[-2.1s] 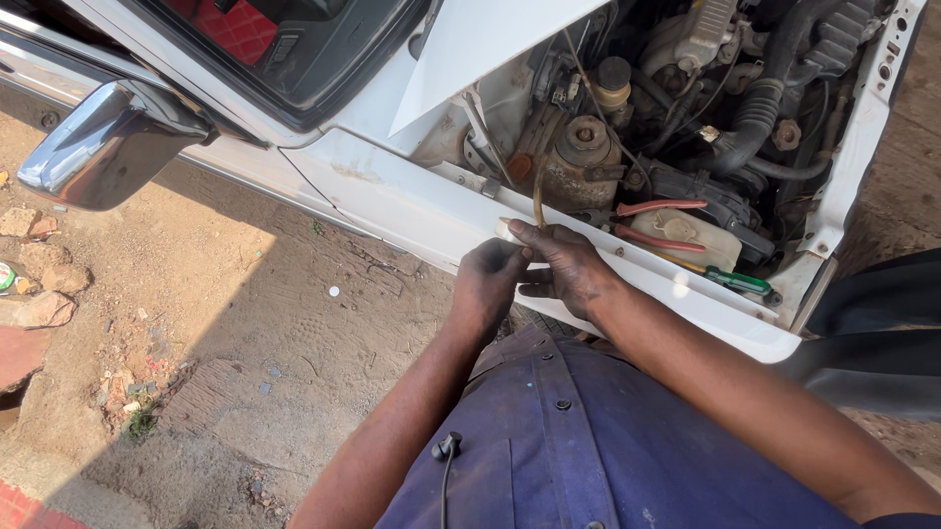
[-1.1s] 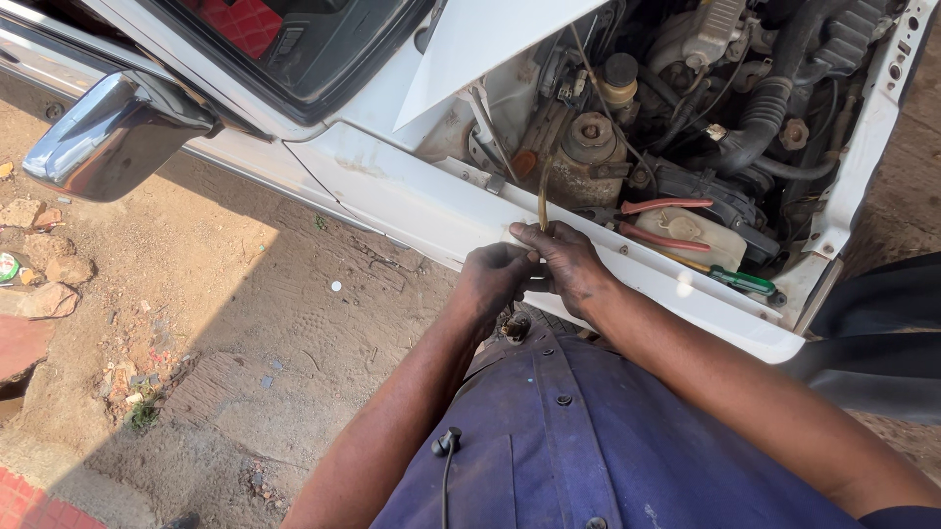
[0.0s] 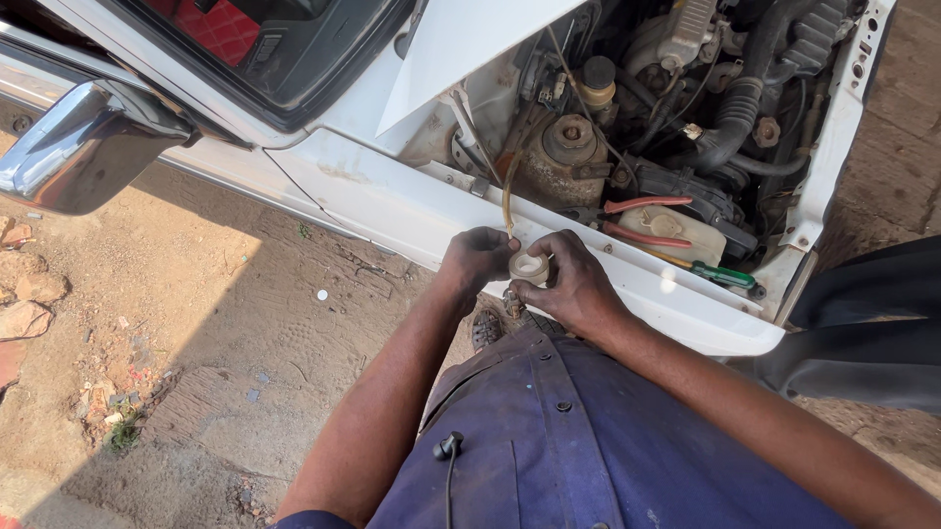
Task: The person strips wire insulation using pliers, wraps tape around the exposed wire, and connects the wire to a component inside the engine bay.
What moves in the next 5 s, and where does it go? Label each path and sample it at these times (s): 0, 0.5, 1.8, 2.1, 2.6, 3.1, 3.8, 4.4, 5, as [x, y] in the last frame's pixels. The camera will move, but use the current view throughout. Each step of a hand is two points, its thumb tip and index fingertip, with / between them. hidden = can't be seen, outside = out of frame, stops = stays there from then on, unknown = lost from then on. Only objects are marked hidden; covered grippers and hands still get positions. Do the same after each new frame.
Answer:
roll of pale tape: [529, 267] [539, 256] [542, 248] [542, 256] [542, 253] [525, 262] [550, 272] [579, 283] [559, 187]
wire with yellowish sleeve: [507, 209] [524, 209] [523, 210] [511, 207] [523, 206] [510, 206] [514, 213] [531, 209] [523, 220]
dark bulb socket: [513, 304] [531, 301] [575, 313] [527, 301] [522, 297] [505, 309] [509, 316] [535, 310] [523, 319]
left hand: [517, 245]/[513, 248] [529, 243]/[524, 245] [533, 234]/[528, 243] [520, 233]/[514, 242] [528, 237]/[524, 245] [515, 237]/[513, 248] [522, 248]/[521, 261] [529, 239]/[538, 248] [520, 262]/[520, 262]
right hand: [520, 291]/[539, 260] [510, 277]/[537, 245] [510, 265]/[531, 243] [528, 273]/[545, 260] [511, 265]/[535, 241] [528, 273]/[542, 269] [513, 258]/[518, 278] [553, 292]/[555, 268] [577, 196]/[557, 172]

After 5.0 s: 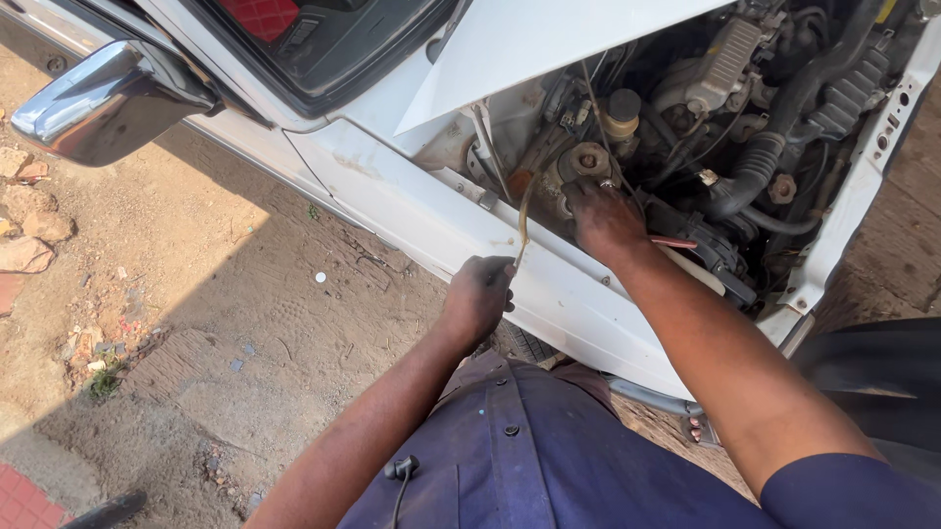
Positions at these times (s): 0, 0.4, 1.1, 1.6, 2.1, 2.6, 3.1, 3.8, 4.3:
wire with yellowish sleeve: [523, 228] [529, 225] [532, 244] [495, 248] [491, 246] [509, 227] [523, 250] [562, 201] [539, 209]
dark bulb socket: [506, 325] [495, 330] [458, 347] [444, 345] [428, 343] [341, 292] [428, 298] hidden hidden
left hand: [513, 269]/[514, 268] [516, 267]/[524, 267] [465, 369]/[470, 340] [440, 350]/[436, 327] [422, 349]/[434, 321] [374, 301]/[364, 289] [452, 304]/[451, 297] [609, 279]/[607, 264] [622, 270]/[607, 251]
right hand: [582, 215]/[567, 189] [567, 243]/[571, 229] [532, 272]/[518, 273] [464, 364]/[461, 331] [445, 346]/[470, 344] [513, 276]/[520, 268] [504, 318]/[502, 293] [586, 174]/[576, 145] [586, 252]/[574, 249]

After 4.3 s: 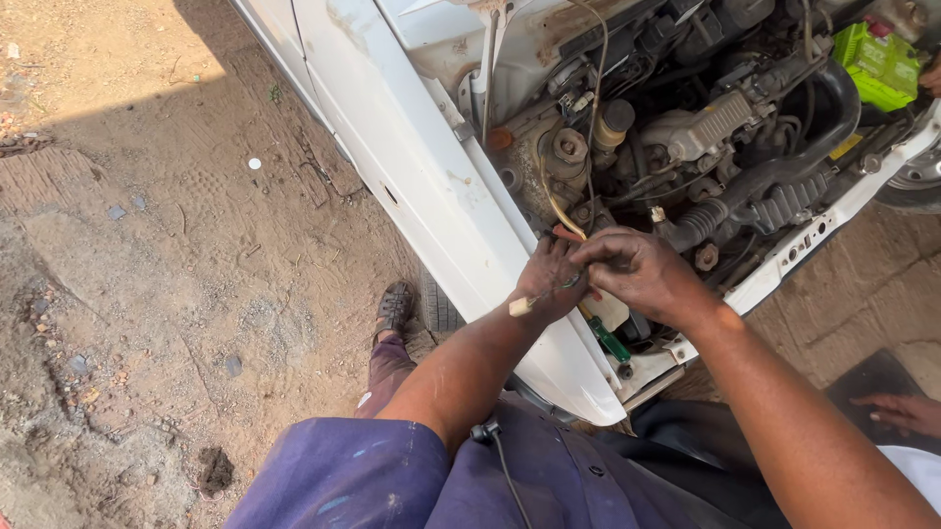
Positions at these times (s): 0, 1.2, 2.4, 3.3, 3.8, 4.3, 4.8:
wire with yellowish sleeve: [562, 215] [612, 171] [533, 145] [548, 160] [555, 161] [566, 149] [588, 115]
left hand: [587, 296]/[578, 273] [597, 292]/[585, 253] [535, 177]/[530, 174] [544, 181]/[541, 175] [453, 192]/[457, 194] [432, 167]/[435, 164] [408, 133]/[440, 151]
right hand: [588, 272]/[578, 265] [648, 228]/[648, 218] [569, 166]/[585, 162] [571, 185]/[581, 178] [567, 193]/[562, 188] [587, 169]/[573, 180] [573, 141]/[579, 161]

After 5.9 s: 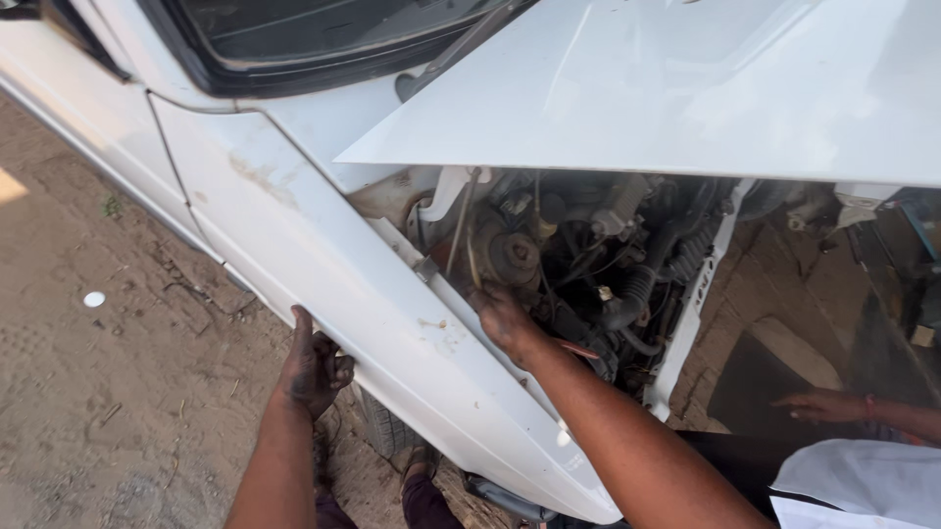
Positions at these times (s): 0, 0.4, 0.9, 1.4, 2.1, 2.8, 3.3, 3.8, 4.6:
wire with yellowish sleeve: [472, 262] [467, 263] [463, 258] [448, 249] [430, 235] [421, 224] hidden hidden hidden
left hand: [292, 303]/[352, 339] [281, 316]/[355, 330] [282, 326]/[350, 332] [283, 326]/[352, 332] [303, 333]/[333, 337] [314, 332]/[322, 329] [317, 333]/[313, 331] [313, 335]/[315, 335] [316, 351]/[310, 332]
right hand: [473, 295]/[458, 303] [461, 288]/[457, 293] [462, 294]/[469, 291] [459, 285]/[456, 279] [438, 278]/[439, 275] [430, 272]/[427, 277] [430, 271]/[424, 271] [431, 272]/[422, 260] [477, 266]/[472, 255]

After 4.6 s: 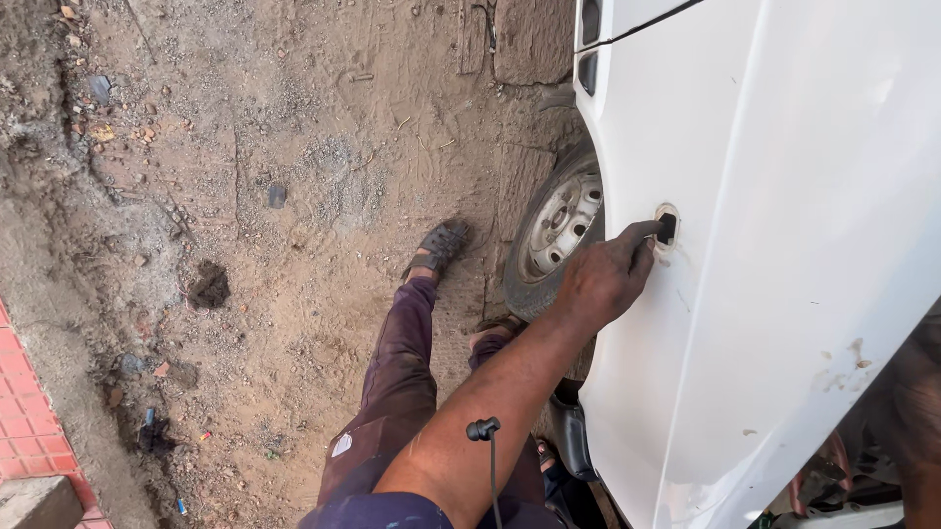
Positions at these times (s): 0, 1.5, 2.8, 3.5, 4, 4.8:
wire with yellowish sleeve: hidden hidden [811, 319] [813, 354] [780, 331] hidden
orange indicator lens: hidden hidden outside outside [677, 475] [751, 492]
left hand: [651, 250]/[654, 225] [637, 254]/[643, 265] [610, 276]/[608, 263] [606, 284]/[595, 276] [598, 295]/[586, 291] [583, 300]/[572, 292]
right hand: [865, 331]/[864, 313] [882, 355]/[862, 349] outside outside [692, 489]/[672, 431] [750, 491]/[761, 488]

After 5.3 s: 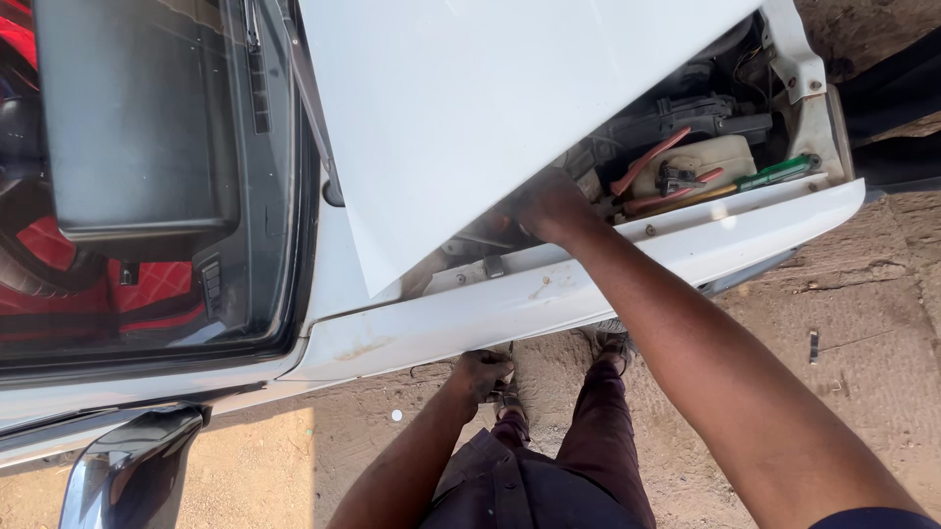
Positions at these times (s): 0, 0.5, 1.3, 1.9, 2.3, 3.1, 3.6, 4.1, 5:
dark bulb socket: [675, 178] [681, 188] [555, 398] [531, 396] [521, 398] [512, 376] [500, 366] [499, 370] hidden
orange indicator lens: [547, 272] [504, 234] stops
left hand: [514, 370]/[510, 367] [517, 373]/[511, 372] [529, 372]/[529, 368] [521, 368]/[520, 374] [521, 369]/[524, 382] [492, 371]/[487, 367] stops
right hand: [551, 209]/[552, 203] [675, 198]/[680, 150] [550, 409]/[562, 380] [521, 412]/[528, 396] [508, 402]/[521, 393] [497, 382]/[512, 369] [491, 372]/[504, 357] [508, 369]/[508, 361] [510, 361]/[510, 354]

